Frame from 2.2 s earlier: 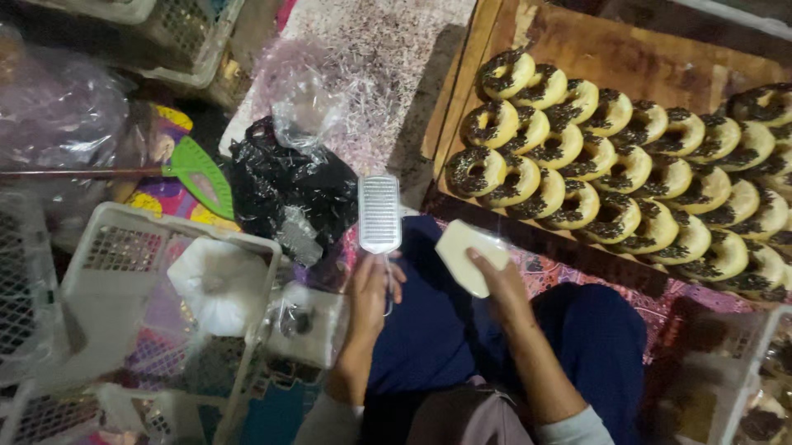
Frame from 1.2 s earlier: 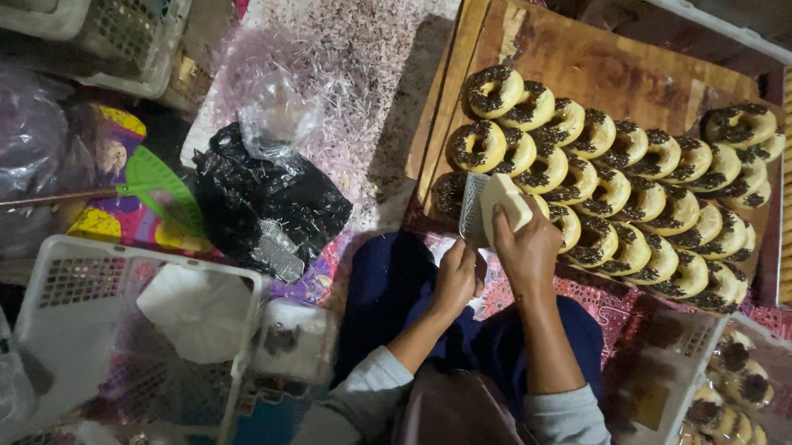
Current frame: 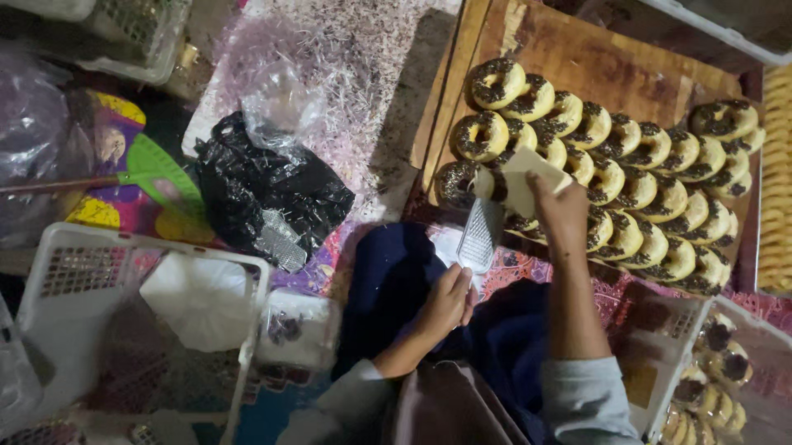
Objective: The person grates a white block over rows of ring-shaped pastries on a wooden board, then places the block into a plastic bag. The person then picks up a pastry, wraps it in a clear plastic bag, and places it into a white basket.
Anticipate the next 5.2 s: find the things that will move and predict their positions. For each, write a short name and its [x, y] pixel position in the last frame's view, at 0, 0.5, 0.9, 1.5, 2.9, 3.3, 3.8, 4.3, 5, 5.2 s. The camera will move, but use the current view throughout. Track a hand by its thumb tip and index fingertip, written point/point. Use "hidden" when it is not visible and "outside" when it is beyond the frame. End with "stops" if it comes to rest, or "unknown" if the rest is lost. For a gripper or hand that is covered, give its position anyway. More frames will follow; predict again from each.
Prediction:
small metal hand grater: [480, 234] [504, 203] [498, 211] [527, 226] [526, 223] [519, 221] [522, 252] [551, 239] [548, 232] [548, 246]
white block of cheese: [533, 180] [532, 198] [525, 188] [574, 216] [561, 225] [549, 213] [548, 203] [606, 234] [578, 223] [575, 220]
left hand: [469, 272]/[472, 286] [497, 236]/[502, 246] [496, 245]/[495, 261] [518, 257]/[522, 274] [521, 255]/[526, 266] [519, 253]/[521, 264] [510, 287]/[516, 296] [542, 272]/[547, 274] [548, 264]/[550, 272] [540, 280]/[543, 284]
right hand: [532, 176]/[537, 181] [526, 195]/[548, 193] [521, 183]/[538, 187] [573, 210]/[576, 212] [562, 217]/[568, 216] [544, 202]/[560, 198] [545, 194]/[555, 200] [607, 225]/[616, 215] [576, 213]/[596, 202] [574, 207]/[599, 196]

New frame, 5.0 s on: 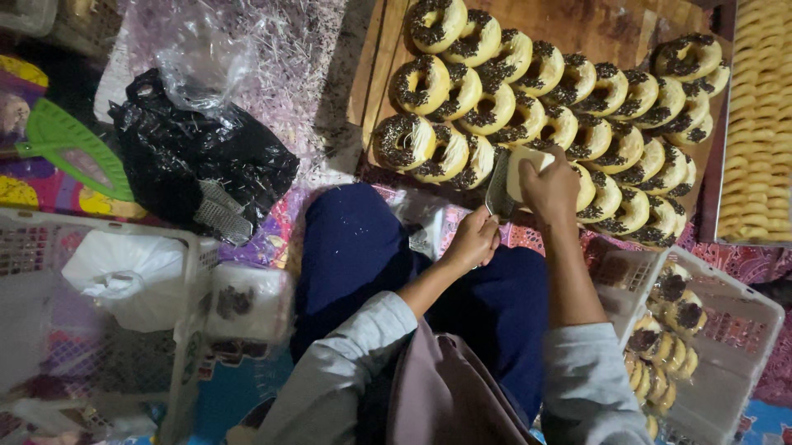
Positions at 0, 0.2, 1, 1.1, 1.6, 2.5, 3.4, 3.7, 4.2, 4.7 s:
small metal hand grater: [499, 184] [498, 198] [540, 194] [538, 198] [533, 203] [564, 203] [555, 243] [585, 216] [585, 210] [590, 252]
white block of cheese: [528, 173] [527, 169] [576, 204] [572, 205] [564, 192] [598, 210] [640, 212] [637, 223] [615, 205] [660, 213]
left hand: [498, 217]/[500, 226] [489, 234]/[492, 238] [526, 229]/[532, 232] [526, 231]/[531, 235] [526, 238]/[528, 242] [553, 237]/[566, 235] [537, 274]/[542, 280] [571, 250]/[573, 256] [576, 241]/[576, 246] [567, 283]/[576, 285]
right hand: [525, 162]/[548, 150] [525, 155]/[553, 143] [576, 191]/[589, 186] [570, 196]/[594, 186] [566, 182]/[592, 174] [601, 197]/[627, 189] [643, 198]/[641, 196] [640, 212]/[654, 209] [619, 196]/[645, 191] [665, 203]/[660, 203]

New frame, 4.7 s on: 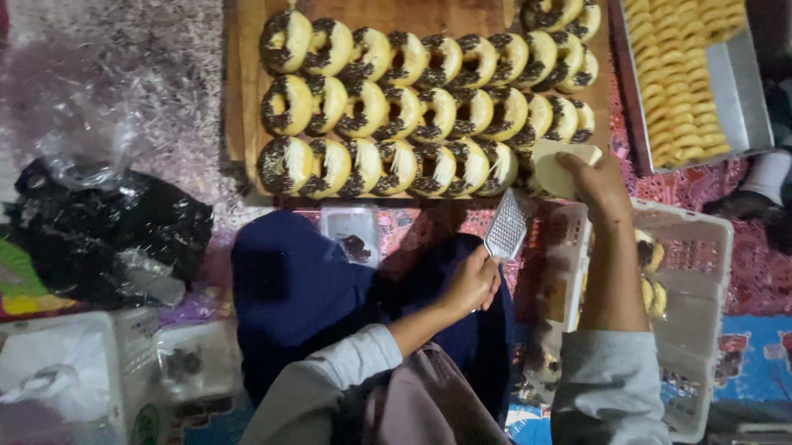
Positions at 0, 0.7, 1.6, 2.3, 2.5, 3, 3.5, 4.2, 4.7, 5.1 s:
small metal hand grater: [509, 224] [527, 188] [553, 203] [553, 191] [553, 205] [576, 210] [576, 189] [570, 239] [556, 257] [580, 192]
white block of cheese: [563, 168] [554, 184] [611, 189] [580, 178] [578, 175] [632, 194] [603, 196] [605, 187] [659, 191] [622, 200]
left hand: [495, 260]/[505, 259] [525, 222]/[531, 223] [543, 238]/[548, 239] [557, 223]/[558, 229] [548, 238]/[549, 247] [566, 246]/[568, 250] [578, 219]/[576, 226] [558, 273]/[562, 273] [537, 287]/[540, 291] [576, 220]/[579, 222]
right hand: [562, 158]/[562, 159] [553, 173]/[580, 160] [609, 177]/[611, 174] [580, 170]/[594, 165] [575, 164]/[595, 155] [629, 184]/[636, 181] [601, 186]/[626, 173] [602, 177]/[610, 179] [656, 185]/[656, 179] [618, 197]/[648, 186]

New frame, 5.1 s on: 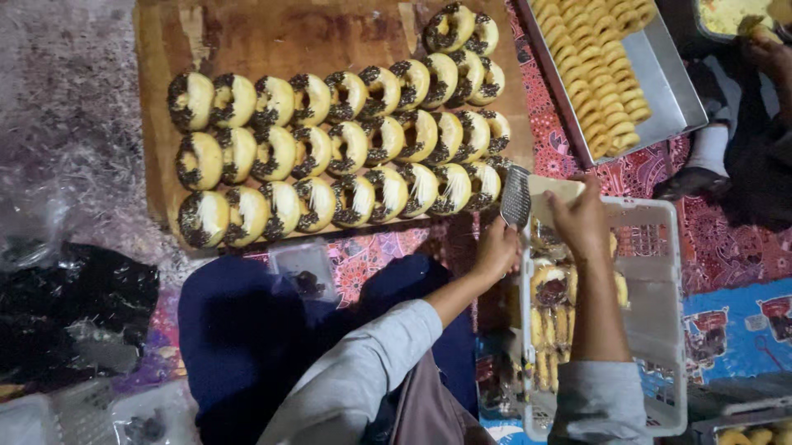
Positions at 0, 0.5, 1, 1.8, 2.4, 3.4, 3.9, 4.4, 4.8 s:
small metal hand grater: [515, 197] [508, 200] [463, 255] [238, 162] [241, 168] [261, 165] [279, 166] [281, 201] [300, 160]
white block of cheese: [553, 199] [532, 189] [561, 172] [251, 150] [255, 145] [280, 141] [284, 139] [304, 127] [322, 147]
left hand: [516, 225]/[519, 226] [514, 229]/[513, 235] [452, 291]/[460, 294] [250, 194]/[262, 197] [257, 204]/[264, 188] [274, 199]/[285, 202] [292, 197]/[296, 194] [287, 236]/[298, 241] [314, 192]/[321, 194]
right hand: [549, 197]/[575, 182] [528, 182]/[558, 167] [550, 166]/[557, 162] [237, 153]/[259, 119] [245, 147]/[265, 114] [267, 143]/[290, 113] [275, 138]/[296, 109] [290, 126]/[309, 102] [313, 146]/[335, 122]

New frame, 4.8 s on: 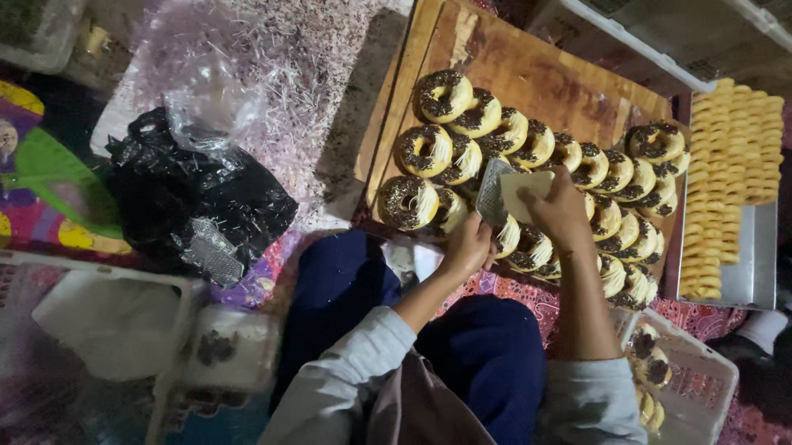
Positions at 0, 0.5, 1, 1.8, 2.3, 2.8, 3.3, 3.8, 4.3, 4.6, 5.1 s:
small metal hand grater: [493, 192] [490, 195] [486, 225] [513, 208] [513, 240] [541, 211] [531, 228] [554, 241] [564, 226] [564, 240] [582, 248]
white block of cheese: [525, 194] [514, 179] [544, 180] [536, 194] [562, 197] [568, 218] [552, 198] [605, 227] [586, 220] [584, 215] [637, 242]
left hand: [489, 224]/[494, 229] [489, 225]/[493, 228] [475, 257]/[481, 264] [509, 239]/[512, 241] [500, 267]/[502, 278] [536, 242]/[541, 249] [524, 254]/[527, 258] [542, 269]/[545, 275] [557, 258]/[564, 257] [555, 271]/[560, 269] [567, 277]/[568, 284]
right hand: [523, 191]/[547, 179] [511, 174]/[538, 163] [543, 175]/[555, 163] [537, 191]/[561, 183] [558, 191]/[568, 182] [567, 213]/[594, 196] [554, 194]/[578, 188] [606, 221]/[618, 208] [588, 217]/[614, 204] [586, 209]/[612, 201] [641, 237]/[653, 220]

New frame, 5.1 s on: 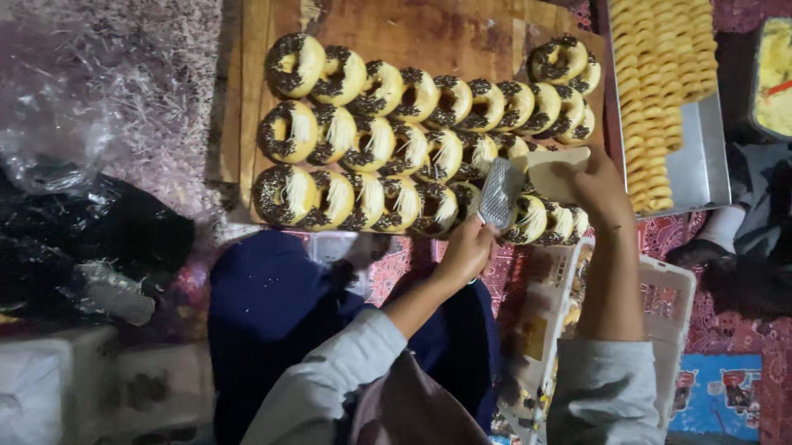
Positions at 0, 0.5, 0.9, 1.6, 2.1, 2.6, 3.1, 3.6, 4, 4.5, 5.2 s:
small metal hand grater: [500, 193] [510, 170] [504, 192] [532, 179] [525, 190] [542, 208] [549, 190] [542, 230] [568, 205] [568, 185] [567, 212]
white block of cheese: [556, 172] [535, 164] [527, 159] [562, 180] [545, 168] [598, 182] [569, 185] [566, 177] [614, 193] [587, 183] [578, 173]
left hand: [491, 226]/[494, 233] [511, 205]/[513, 207] [505, 229]/[508, 231] [530, 209]/[532, 217] [526, 222]/[524, 227] [531, 241]/[535, 246] [550, 219]/[553, 218] [532, 262]/[536, 267] [558, 238]/[561, 243] [576, 210]/[570, 220] [559, 246]/[561, 248]
right hand: [556, 166]/[568, 144] [536, 160]/[562, 142] [529, 152]/[550, 147] [565, 173]/[585, 161] [550, 160]/[565, 158] [599, 175]/[613, 162] [570, 180]/[595, 167] [570, 172]/[591, 162] [615, 188]/[628, 181] [592, 176]/[607, 171] [584, 167]/[596, 167]

